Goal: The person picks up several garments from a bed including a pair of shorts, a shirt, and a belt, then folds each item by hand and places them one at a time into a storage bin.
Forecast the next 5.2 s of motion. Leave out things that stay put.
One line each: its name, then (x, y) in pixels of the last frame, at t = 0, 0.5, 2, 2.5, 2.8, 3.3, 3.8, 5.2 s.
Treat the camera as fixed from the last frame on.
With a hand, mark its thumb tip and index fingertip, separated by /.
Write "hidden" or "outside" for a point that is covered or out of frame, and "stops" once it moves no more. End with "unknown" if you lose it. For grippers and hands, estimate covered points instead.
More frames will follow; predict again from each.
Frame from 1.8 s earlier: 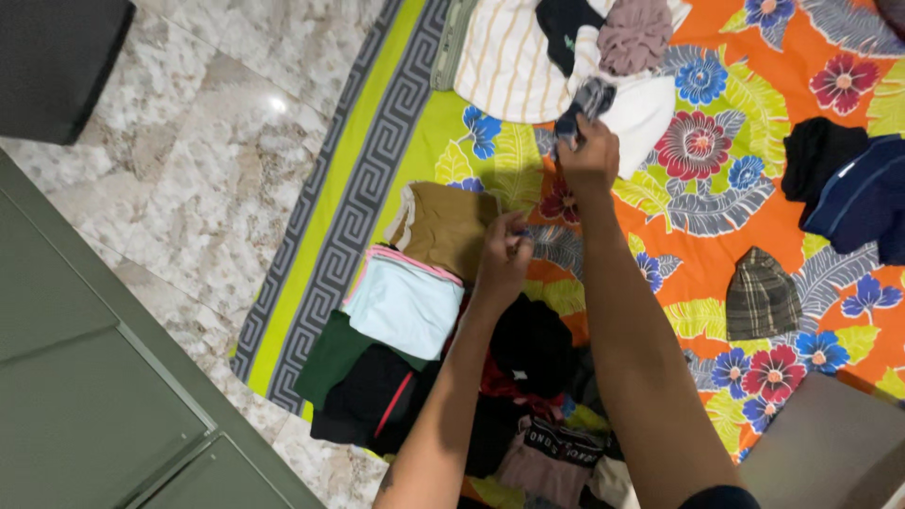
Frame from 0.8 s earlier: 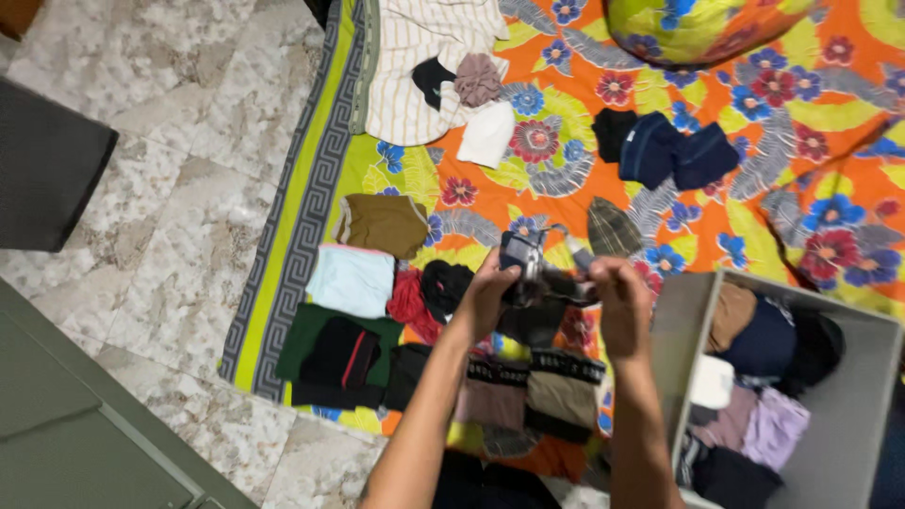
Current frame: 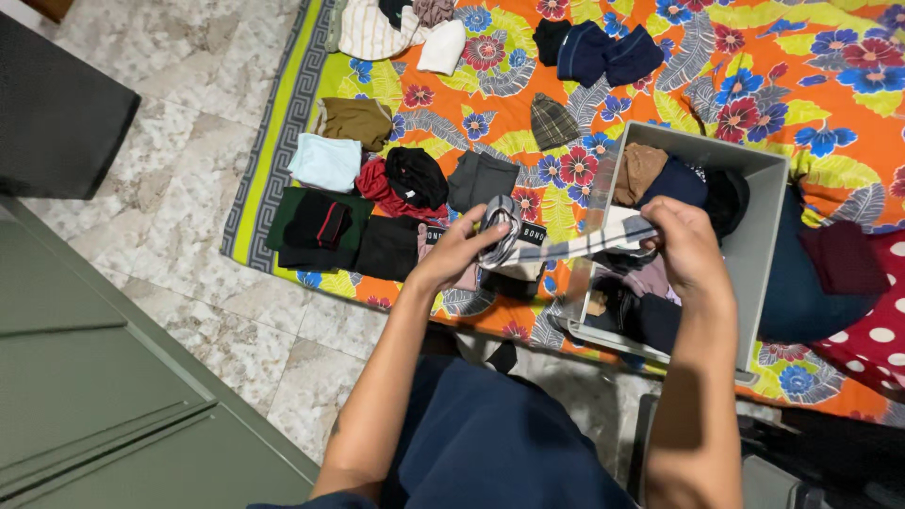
navy and white plaid fabric belt: (544, 252) (548, 210) (298, 289) (288, 351) (315, 349) (288, 370) (306, 335) (293, 386)
left hand: (505, 226)/(512, 217) (546, 235)/(540, 205) (151, 360)/(55, 342) (251, 379)/(265, 376) (206, 392)/(222, 398) (245, 391)/(262, 389) (204, 412)/(213, 427) (254, 414)/(261, 388)
right hand: (648, 209)/(639, 222) (569, 251)/(579, 219) (451, 260)/(436, 253) (316, 337)/(317, 332) (403, 294)/(402, 299) (311, 394)/(294, 312) (411, 259)/(410, 262) (322, 372)/(317, 368)

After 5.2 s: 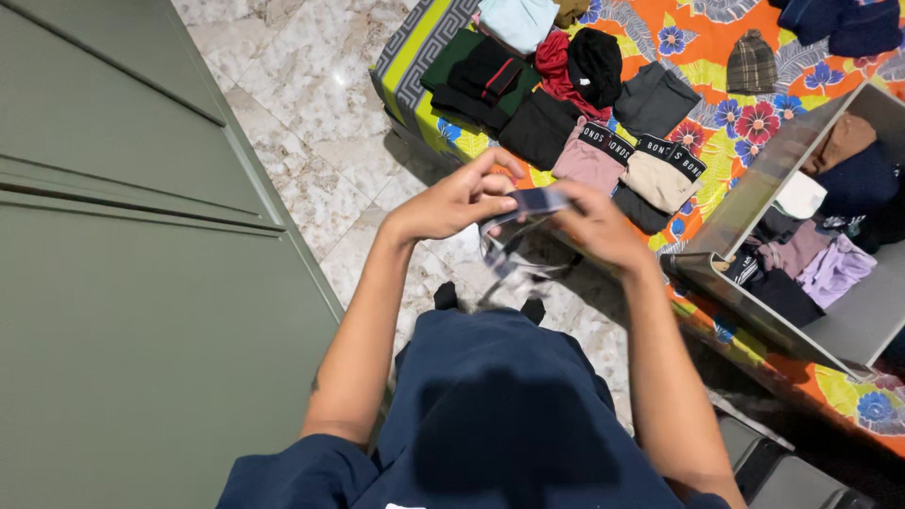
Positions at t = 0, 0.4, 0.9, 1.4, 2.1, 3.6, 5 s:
navy and white plaid fabric belt: (532, 205) (594, 211) (640, 194) (553, 203) (549, 189) (539, 215) (567, 235)
left hand: (512, 205)/(521, 186) (540, 268)/(546, 275) (569, 291)/(603, 273) (573, 231)/(604, 194) (531, 211)/(564, 185) (532, 206)/(542, 221) (560, 242)/(577, 248)
right hand: (548, 211)/(537, 207) (634, 156)/(612, 147) (693, 124)/(706, 81) (566, 220)/(548, 207) (582, 222)/(579, 209) (578, 207)/(577, 201) (601, 222)/(587, 209)

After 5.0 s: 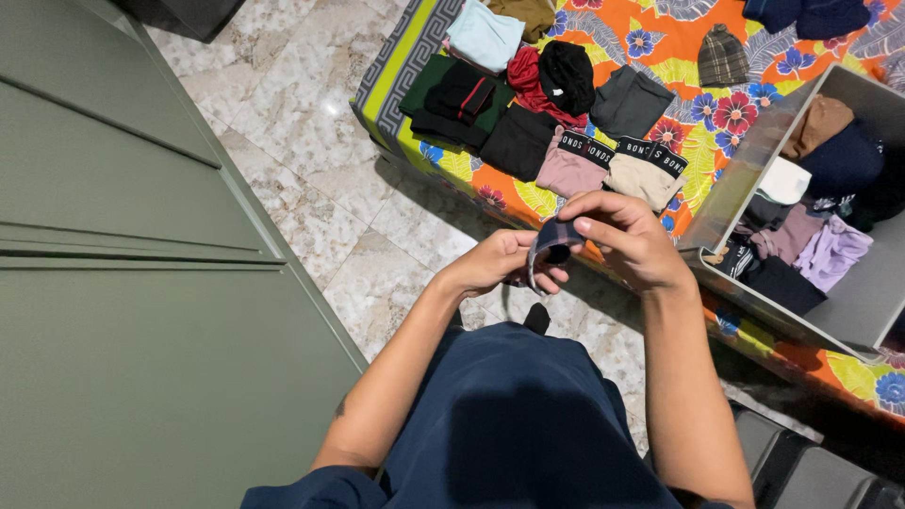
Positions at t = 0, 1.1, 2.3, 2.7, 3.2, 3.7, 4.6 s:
navy and white plaid fabric belt: (552, 243) (560, 214) (558, 197) (523, 212) (513, 180) (444, 186) (485, 246)
left hand: (547, 250)/(564, 254) (570, 267)/(573, 239) (458, 236)/(463, 250) (543, 193)/(559, 196) (463, 180)/(468, 189) (270, 93)/(289, 83) (419, 161)/(411, 156)
right hand: (581, 227)/(566, 216) (566, 190)/(552, 180) (631, 172)/(645, 165) (521, 228)/(517, 197) (550, 188)/(533, 182) (570, 220)/(559, 207) (567, 244)/(577, 265)

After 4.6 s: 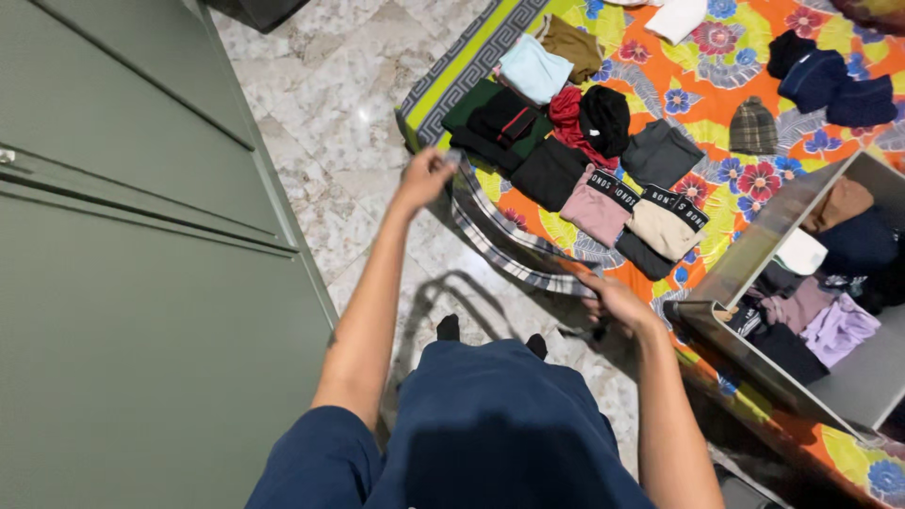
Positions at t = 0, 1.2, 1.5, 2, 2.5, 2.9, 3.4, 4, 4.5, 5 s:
navy and white plaid fabric belt: (502, 257) (508, 235) (502, 239) (513, 237) (530, 244) (515, 238) (518, 252) (535, 234) (488, 265) (501, 242)
left hand: (454, 163)/(447, 156) (519, 225)/(534, 215) (504, 219)/(517, 204) (510, 221)/(518, 209) (464, 219)/(471, 242) (423, 232)/(417, 226) (429, 241)/(427, 215) (472, 264)/(483, 208) (483, 221)/(480, 210) (462, 238)/(460, 225)
right hand: (583, 272)/(588, 294) (540, 252)/(535, 245) (536, 259)/(542, 245) (526, 265)/(537, 239) (600, 223)/(588, 221) (632, 224)/(618, 214) (626, 218)/(629, 209) (592, 223)/(572, 207) (496, 252)/(485, 227) (531, 237)/(519, 215)

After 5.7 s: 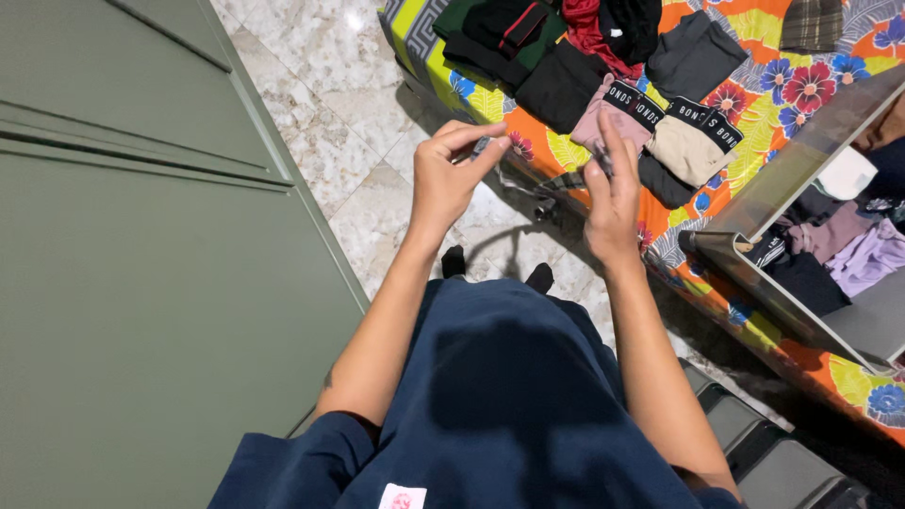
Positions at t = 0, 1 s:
navy and white plaid fabric belt: (544, 187) (556, 164)
left hand: (504, 147)/(500, 129) (534, 161)/(542, 143)
right hand: (596, 162)/(599, 113) (556, 162)/(566, 157)

